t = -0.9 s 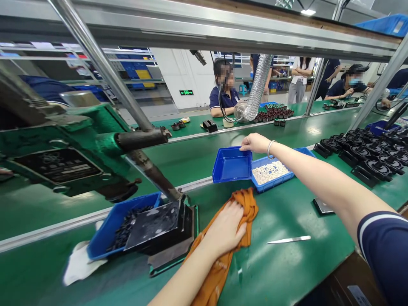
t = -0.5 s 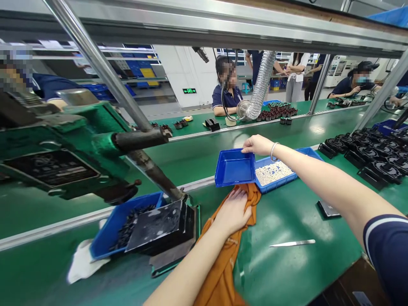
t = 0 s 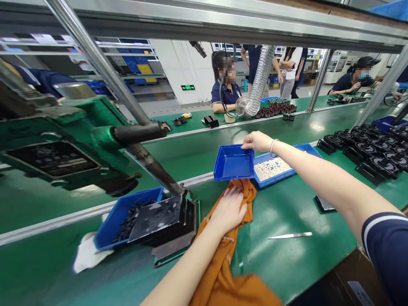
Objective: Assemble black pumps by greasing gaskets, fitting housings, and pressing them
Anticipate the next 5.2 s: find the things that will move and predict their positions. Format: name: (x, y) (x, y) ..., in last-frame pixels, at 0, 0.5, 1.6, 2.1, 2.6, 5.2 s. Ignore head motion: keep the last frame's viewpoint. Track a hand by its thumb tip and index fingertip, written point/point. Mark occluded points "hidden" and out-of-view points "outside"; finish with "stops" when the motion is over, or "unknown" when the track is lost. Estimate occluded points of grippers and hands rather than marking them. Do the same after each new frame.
small dark blue plastic tray: (234, 163) (233, 169) (235, 184) (238, 186) (237, 184) (224, 208)
orange cloth: (226, 241) (227, 236) hidden hidden (230, 270) hidden
left hand: (245, 203)/(245, 198) (246, 216)/(249, 206) unknown
right hand: (243, 148)/(246, 150) (239, 153)/(243, 155) (237, 168)/(239, 168) (237, 170)/(239, 170) (236, 169)/(237, 168) outside

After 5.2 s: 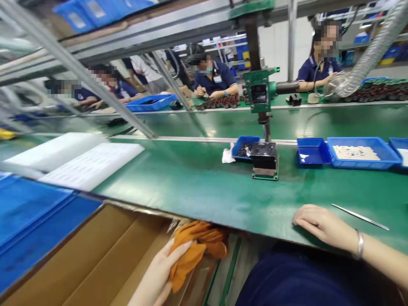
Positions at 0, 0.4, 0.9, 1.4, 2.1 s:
orange cloth: (194, 247) (183, 260) (178, 285) (163, 255) (148, 281)
left hand: (195, 242)/(196, 233) (157, 285)/(174, 274) (132, 290)/(146, 281) (103, 295)/(97, 271) (118, 273)/(137, 213)
right hand: (299, 224)/(295, 229) (266, 260)/(255, 239) (234, 240)/(233, 244) (238, 199)/(238, 202) (186, 239)/(187, 241)

